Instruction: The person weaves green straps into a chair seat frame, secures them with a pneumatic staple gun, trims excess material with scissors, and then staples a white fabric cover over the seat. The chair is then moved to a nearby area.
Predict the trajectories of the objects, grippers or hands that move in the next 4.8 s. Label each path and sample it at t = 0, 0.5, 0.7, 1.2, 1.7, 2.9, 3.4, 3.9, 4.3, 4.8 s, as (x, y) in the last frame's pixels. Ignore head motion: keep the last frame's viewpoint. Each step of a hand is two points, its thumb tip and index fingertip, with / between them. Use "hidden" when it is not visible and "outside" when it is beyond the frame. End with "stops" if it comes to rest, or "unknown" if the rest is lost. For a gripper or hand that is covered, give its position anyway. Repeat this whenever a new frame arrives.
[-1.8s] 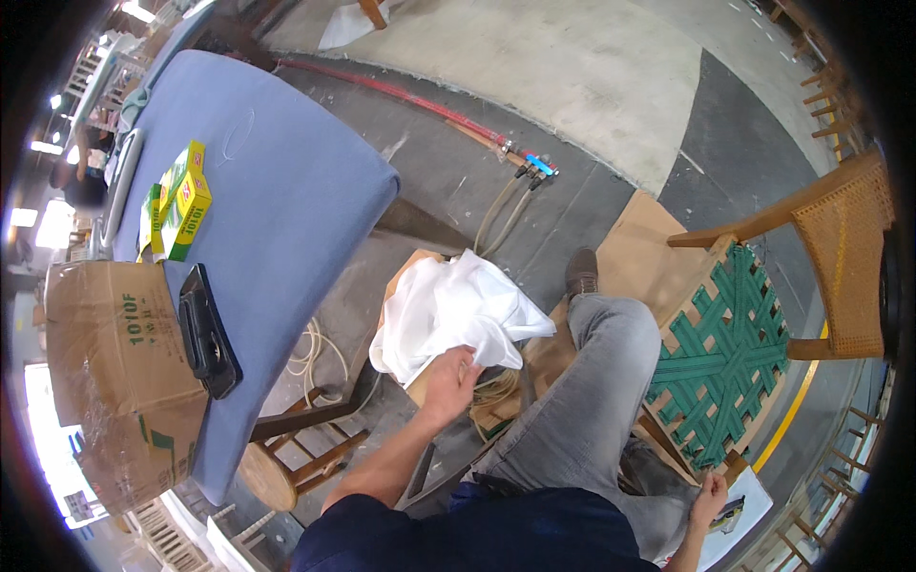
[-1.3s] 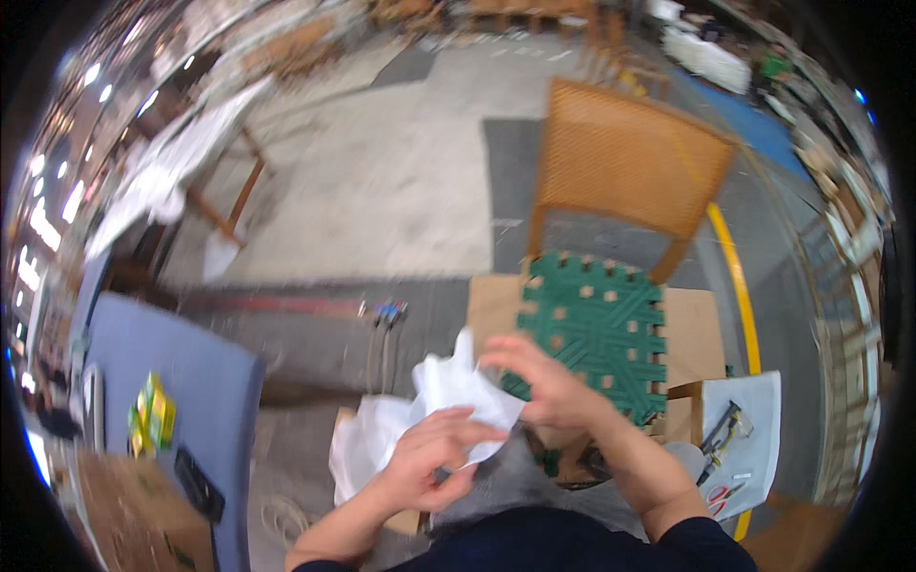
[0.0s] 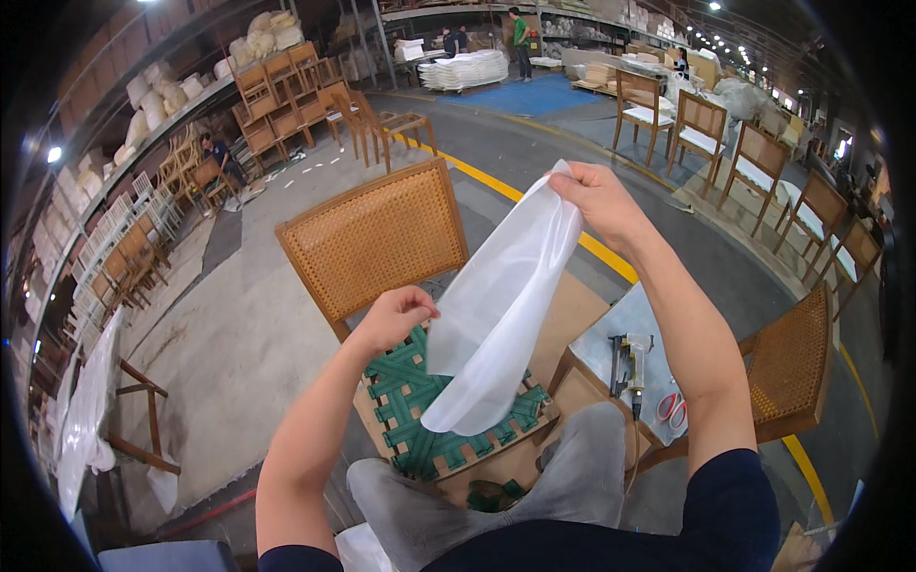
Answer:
white fabric sheet: (504, 300) (522, 261) (524, 269) (440, 278) (429, 353) (450, 388) (453, 389) (453, 392) (449, 396) (446, 395)
pneumatic staple gun: (630, 363) (630, 363) (630, 363) (630, 363) (630, 363) (632, 365) (640, 364) (592, 359) (582, 389) (573, 406)
left hand: (430, 305)/(432, 303) (468, 268)/(466, 254) (417, 263)/(414, 261) (328, 301)/(326, 302) (376, 457)/(394, 441) (535, 431)/(533, 403) (543, 433)/(546, 407) stops
right hand: (547, 181)/(537, 187) (558, 182)/(546, 184) (592, 172)/(587, 175) (549, 222)/(546, 225) (518, 358)/(519, 355) (634, 370)/(644, 366) (638, 370)/(648, 360) (599, 376)/(590, 356) (594, 403)/(570, 386) (592, 407)/(562, 401)

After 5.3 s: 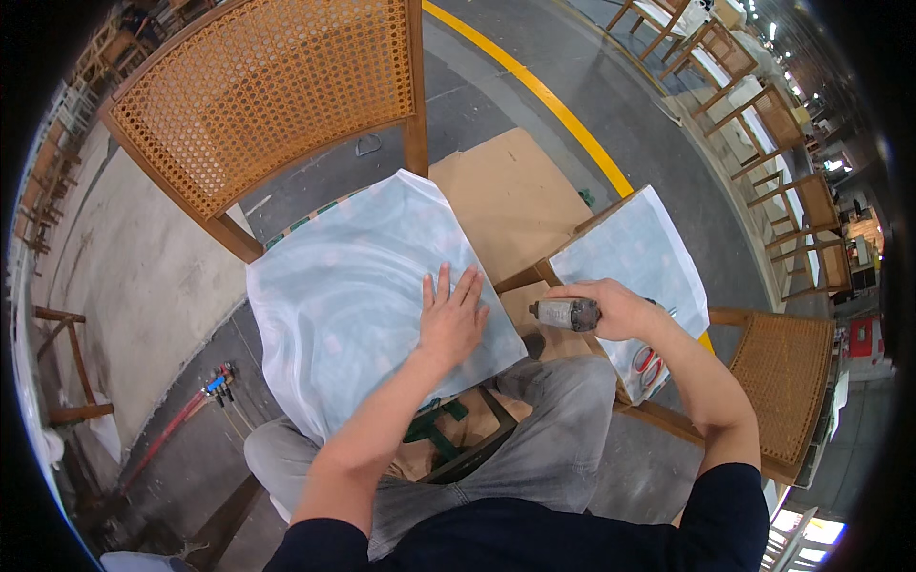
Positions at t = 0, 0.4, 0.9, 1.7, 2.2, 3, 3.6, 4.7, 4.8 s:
pneumatic staple gun: (568, 313) (539, 304) (534, 299) (506, 250) (488, 225) (465, 190) (481, 177) (516, 200) (552, 234)
left hand: (484, 313)/(481, 277) (483, 299)/(478, 262) (476, 290)/(474, 257) (456, 257)/(456, 227) (449, 243)/(450, 215) (427, 219)/(426, 190) (415, 189)/(408, 178) (302, 277)/(279, 260) (278, 326)/(252, 328)
right hand: (585, 326)/(546, 298) (558, 305)/(510, 291) (554, 299)/(509, 284) (519, 258)/(487, 242) (503, 233)/(467, 222) (488, 202)/(453, 188) (495, 202)/(469, 175) (501, 219)/(506, 211) (533, 248)/(538, 242)

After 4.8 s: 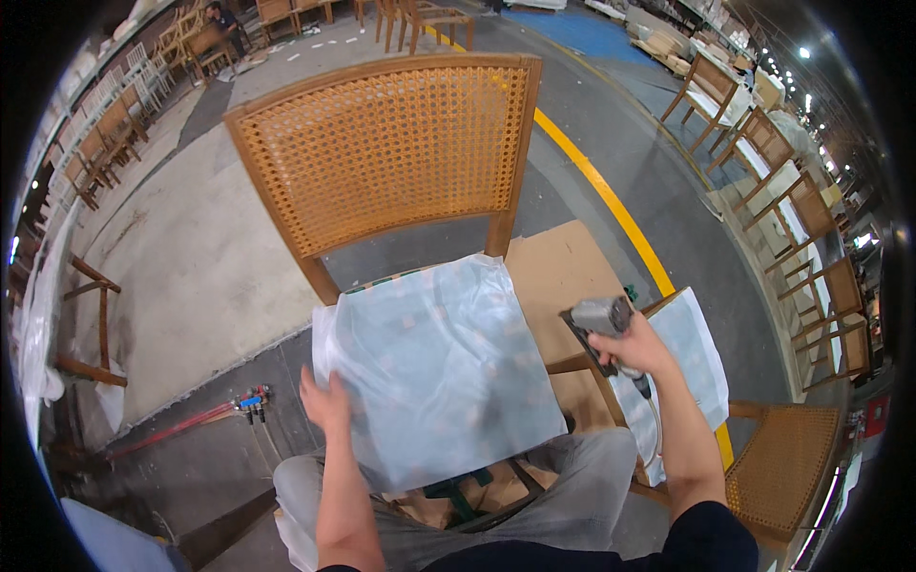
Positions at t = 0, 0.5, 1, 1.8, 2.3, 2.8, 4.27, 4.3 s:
white fabric sheet: (437, 369) (433, 364) (428, 343) (429, 342) (425, 342) (424, 343) (434, 345) (433, 344)
wooden cane-back chair with green webbing: (404, 220) (376, 214) (316, 228) stops
pneumatic staple gun: (601, 326) (646, 461) (655, 481) (640, 403) (585, 323) (574, 335) (519, 433) (517, 434)
left hand: (333, 370)/(305, 366) (334, 396)/(356, 391) (382, 403)/(394, 385) (446, 457)/(443, 463) (447, 469)/(447, 466) (448, 471)/(446, 464) (452, 470)/(455, 469) (452, 470)/(455, 468)
right hand: (584, 337)/(587, 331) (620, 433)/(621, 423) (634, 455)/(637, 443) (615, 383)/(617, 383) (566, 323)/(574, 322) (561, 340)/(568, 335) (515, 432)/(526, 427) (511, 435)/(523, 431)

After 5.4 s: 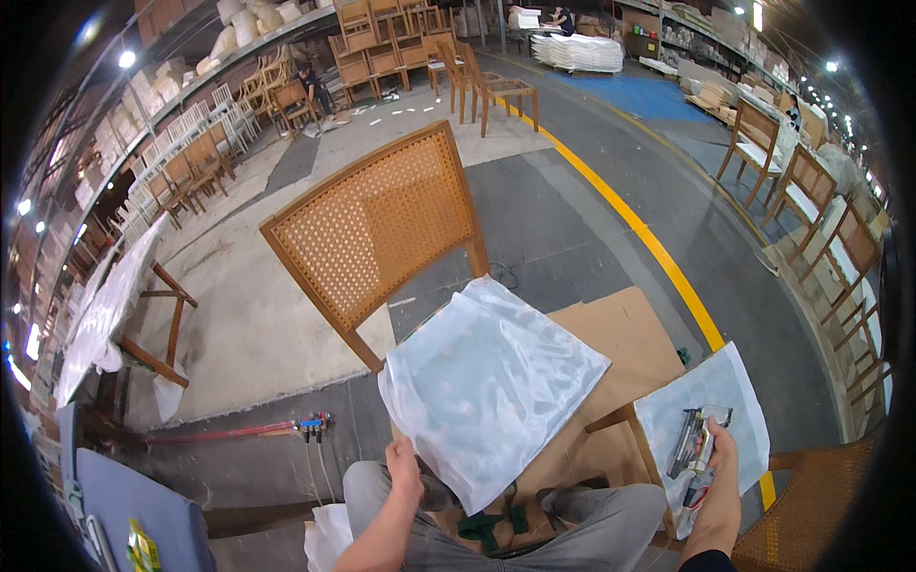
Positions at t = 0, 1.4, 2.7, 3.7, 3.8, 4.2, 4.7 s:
wooden cane-back chair with green webbing: (401, 272) (366, 344) (373, 352) stops
left hand: (415, 437)/(413, 438) (401, 448)/(398, 439) (398, 404)/(399, 411) (392, 428)/(385, 406) (392, 431)/(380, 408) (538, 481)/(547, 463) (552, 473)/(555, 466)
right hand: (715, 409)/(704, 423) (568, 446)/(575, 445) (567, 443)/(570, 451) (568, 463)/(579, 460) (567, 463)/(579, 460) (568, 464)/(579, 459) (574, 478)/(583, 461)

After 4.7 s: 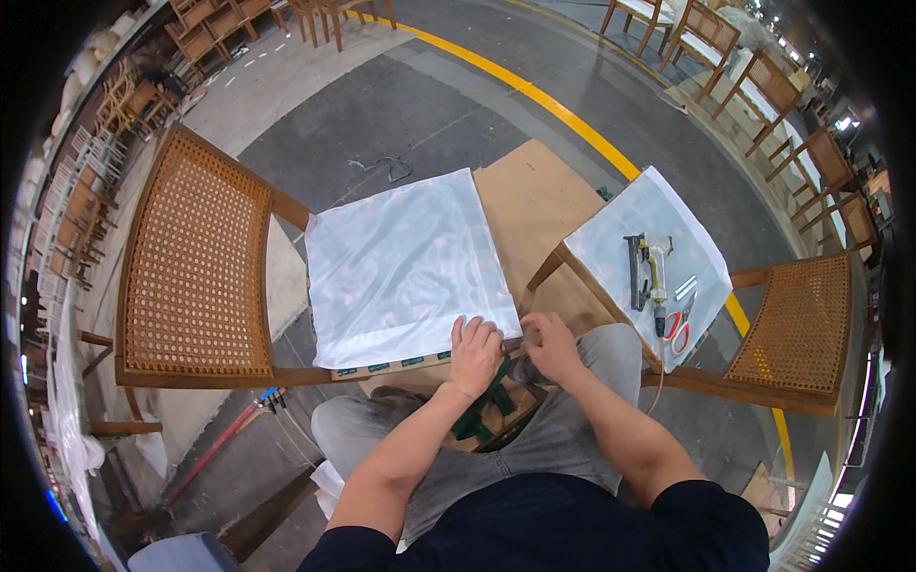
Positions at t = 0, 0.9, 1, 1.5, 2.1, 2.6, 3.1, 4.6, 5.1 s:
pneumatic staple gun: (648, 270) (648, 270) (648, 270) (648, 270) (648, 270) (648, 270) (648, 270) (660, 268) (663, 255)
left hand: (502, 343)/(502, 334) (503, 339)/(503, 330) (503, 339)/(504, 330) (506, 341)/(508, 333) (463, 341)/(466, 331) (463, 344)/(465, 335) (437, 349)/(440, 341) (509, 369)/(519, 336) (509, 374)/(520, 341)
right hand: (527, 342)/(529, 321) (523, 338)/(521, 327) (523, 337)/(521, 329) (523, 336)/(521, 333) (519, 335)/(521, 331) (522, 335)/(524, 331) (521, 335)/(522, 332) (651, 277)/(663, 273) (667, 268)/(673, 253)

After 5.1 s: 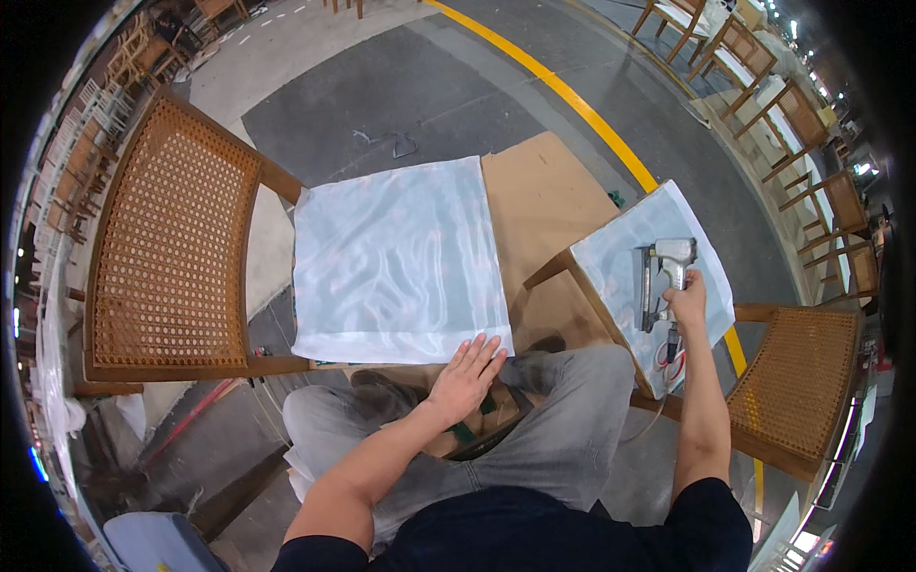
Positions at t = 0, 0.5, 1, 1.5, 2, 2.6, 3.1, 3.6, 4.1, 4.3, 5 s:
white fabric sheet: (401, 263) (394, 271) (390, 272) (392, 270) (391, 270) (414, 281) (399, 266) (386, 263) (384, 259) (374, 266) (374, 266)
wooden cane-back chair with green webbing: (243, 260) (243, 260) (243, 260) (243, 260) (246, 258) (266, 230) (309, 149) (289, 149) stops
pneumatic staple gun: (663, 277) (536, 332) (505, 352) (498, 321) (537, 297) (607, 309) (580, 337) (511, 356) (520, 353) (505, 355) (514, 382)
left hand: (488, 382)/(503, 350) (489, 380)/(508, 348) (492, 380)/(510, 347) (491, 382)/(510, 350) (395, 361)/(403, 359) (354, 335)/(372, 329) (315, 285)/(328, 299) (343, 292)/(347, 296) (322, 242)/(332, 238) (291, 268)/(292, 270) (398, 383)/(424, 382)
right hand: (664, 290)/(672, 275) (557, 351)/(543, 307) (536, 365)/(513, 332) (532, 337)/(511, 306) (540, 322)/(535, 280) (582, 332)/(586, 291) (596, 353)/(602, 303) (548, 368)/(549, 313) (549, 375)/(554, 326) (538, 374)/(541, 322) (550, 387)/(549, 337)

